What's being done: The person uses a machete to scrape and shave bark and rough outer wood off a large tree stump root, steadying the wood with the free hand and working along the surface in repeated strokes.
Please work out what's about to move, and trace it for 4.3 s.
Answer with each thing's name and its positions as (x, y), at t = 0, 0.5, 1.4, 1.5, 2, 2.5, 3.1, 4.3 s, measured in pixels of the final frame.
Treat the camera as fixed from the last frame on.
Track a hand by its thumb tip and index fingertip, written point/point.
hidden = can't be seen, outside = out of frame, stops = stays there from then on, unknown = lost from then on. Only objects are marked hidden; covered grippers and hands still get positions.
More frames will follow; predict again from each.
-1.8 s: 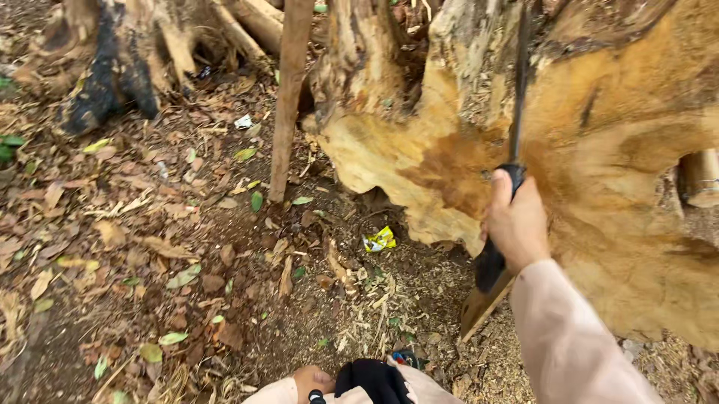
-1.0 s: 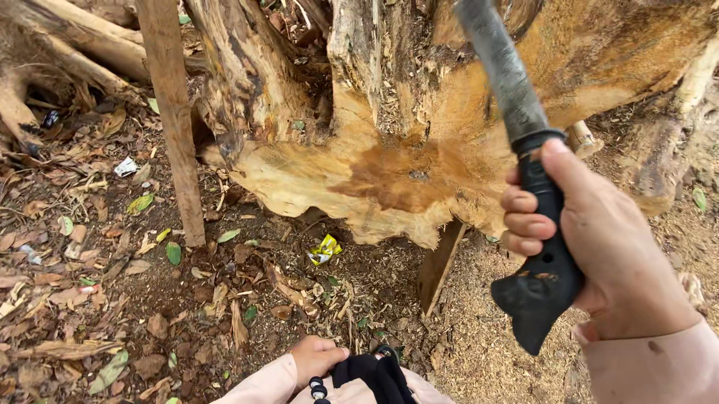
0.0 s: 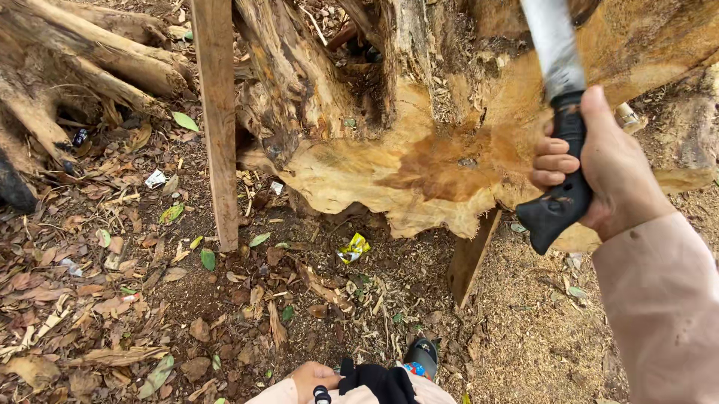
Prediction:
machete with black handle: (564, 79) (491, 120) (493, 114) (491, 113) (501, 105) (486, 113) (500, 105) (466, 129)
left hand: (353, 374)/(347, 389) (366, 359)/(359, 374) (377, 342)/(368, 355) (370, 345)/(363, 356) (377, 333)/(362, 345) (377, 340)/(363, 349) (377, 344)/(366, 351) (382, 360)/(378, 364)
right hand: (597, 94)/(556, 134) (506, 135)/(489, 161) (504, 125)/(501, 152) (503, 128)/(495, 153) (519, 121)/(503, 145) (496, 134)/(482, 150) (514, 122)/(497, 153) (474, 144)/(458, 166)

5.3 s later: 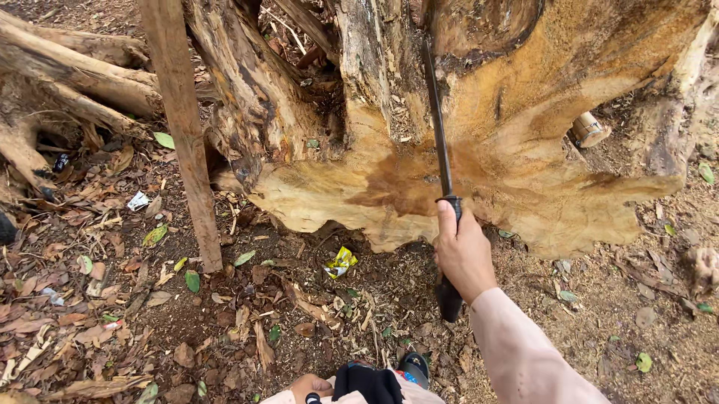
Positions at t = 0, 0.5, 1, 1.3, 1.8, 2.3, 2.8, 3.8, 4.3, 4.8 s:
machete with black handle: (445, 175) (453, 203) (454, 216) (482, 192) (416, 199) (471, 135) (449, 124) (419, 101) (429, 29) outside
left hand: (347, 386)/(345, 399) (330, 402)/outside outside outside outside outside outside outside (322, 386)/(312, 398) (327, 366)/(327, 372)
right hand: (446, 193)/(446, 209) (452, 230)/(444, 257) (452, 238)/(455, 263) (491, 223)/(480, 247) (427, 218)/(410, 251) (460, 169)/(441, 174) (439, 167)/(428, 181) (420, 136)/(413, 160) (445, 57)/(427, 86) (420, 7)/(409, 42)

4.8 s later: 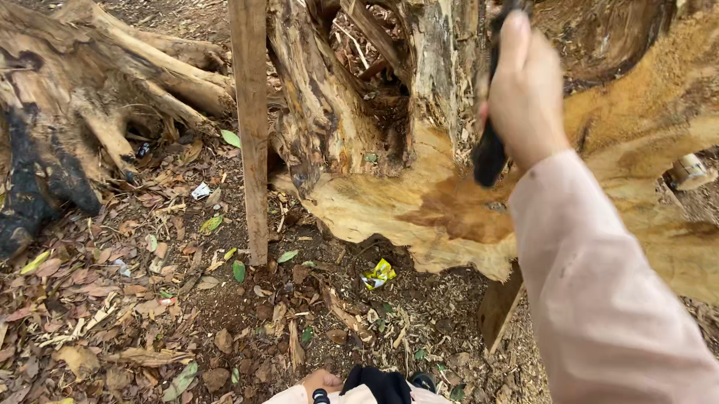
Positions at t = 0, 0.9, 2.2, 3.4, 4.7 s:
machete with black handle: (508, 13) (500, 42) outside outside outside
left hand: (364, 385)/(363, 392) (377, 364)/(370, 376) (340, 223)/(332, 241) (345, 204)/(338, 223) (370, 94)/(362, 111)
right hand: (516, 28)/(496, 64) (498, 67)/(486, 85) outside/(475, 6) outside/(467, 0) (500, 4)/(478, 44)

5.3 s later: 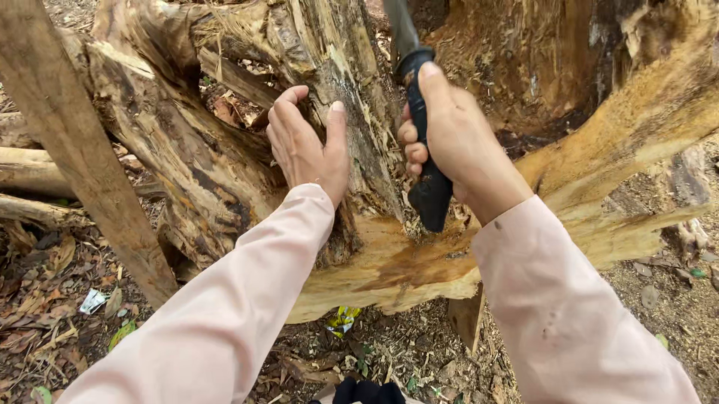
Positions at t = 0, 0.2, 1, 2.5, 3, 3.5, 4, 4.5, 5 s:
machete with black handle: (409, 45) (391, 82) (408, 56) (442, 225) (480, 139) (492, 44) (418, 63) (531, 220) (408, 17)
left hand: (338, 107)/(303, 90) (343, 108)/(295, 78) (337, 119)/(294, 84) (334, 125)/(300, 92) (352, 131)/(305, 95) (353, 123)/(317, 81) (359, 132)/(325, 84) (361, 138)/(327, 92) (363, 128)/(328, 82)
right hand: (421, 67)/(404, 114) (425, 89)/(414, 132) (417, 90)/(410, 129) (452, 255)/(454, 290) (505, 213)/(519, 200) outside (438, 78)/(445, 119) (569, 287)/(591, 300) outside/(424, 25)

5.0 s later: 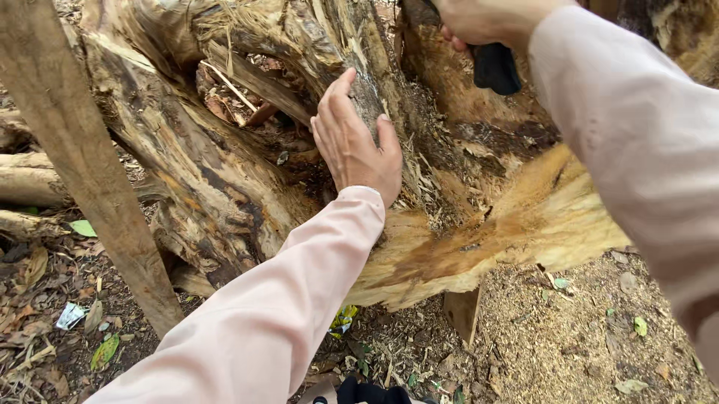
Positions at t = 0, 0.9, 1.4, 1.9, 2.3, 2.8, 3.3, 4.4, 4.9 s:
machete with black handle: (420, 9) (394, 7) (494, 162) (404, 18) (478, 196) (411, 9) (630, 199) outside (562, 398)
left hand: (378, 117)/(347, 71) (380, 118)/(344, 71) (381, 124)/(351, 75) (381, 113)/(346, 71) (378, 112)/(345, 76) (379, 110)/(344, 72) (381, 115)/(349, 77) (350, 108)/(321, 79) (332, 102)/(309, 82)
right hand: outside/(435, 17) (415, 21)/(414, 63) (521, 183)/(519, 225) (425, 22)/(411, 65) (507, 206)/(492, 247) (422, 1)/(443, 36) (675, 253)/(691, 199) outside outside

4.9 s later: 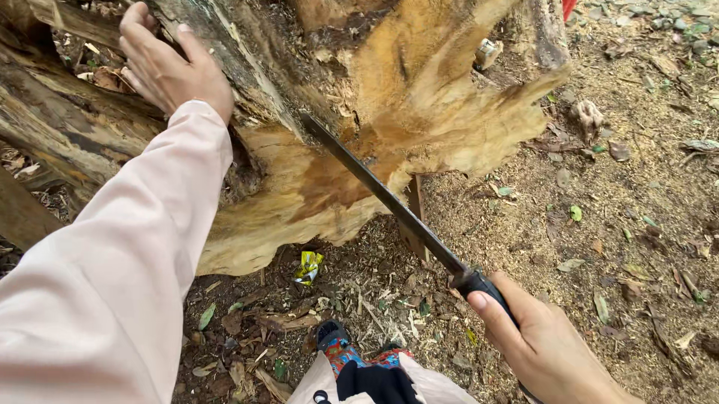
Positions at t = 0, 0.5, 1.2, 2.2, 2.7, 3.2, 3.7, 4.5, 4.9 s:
machete with black handle: (445, 257) (347, 178) (356, 164) (369, 116) (357, 142) (339, 156) (350, 141) (344, 106) (347, 116)
left hand: (181, 28)/(144, 8) (177, 30)/(143, 11) (174, 24)/(152, 23) (168, 22)/(109, 6) (170, 35)/(122, 31) (152, 31)/(113, 31) (151, 25)/(102, 24) (145, 22)/(96, 24) (151, 23)/(129, 29)
right hand: (476, 296)/(481, 304) (353, 205)/(352, 215) (366, 195)/(369, 197) (389, 161)/(394, 174) (376, 164)/(374, 184) (352, 171)/(347, 195) (361, 165)/(364, 172) (362, 122)/(365, 161) (355, 125)/(357, 158)

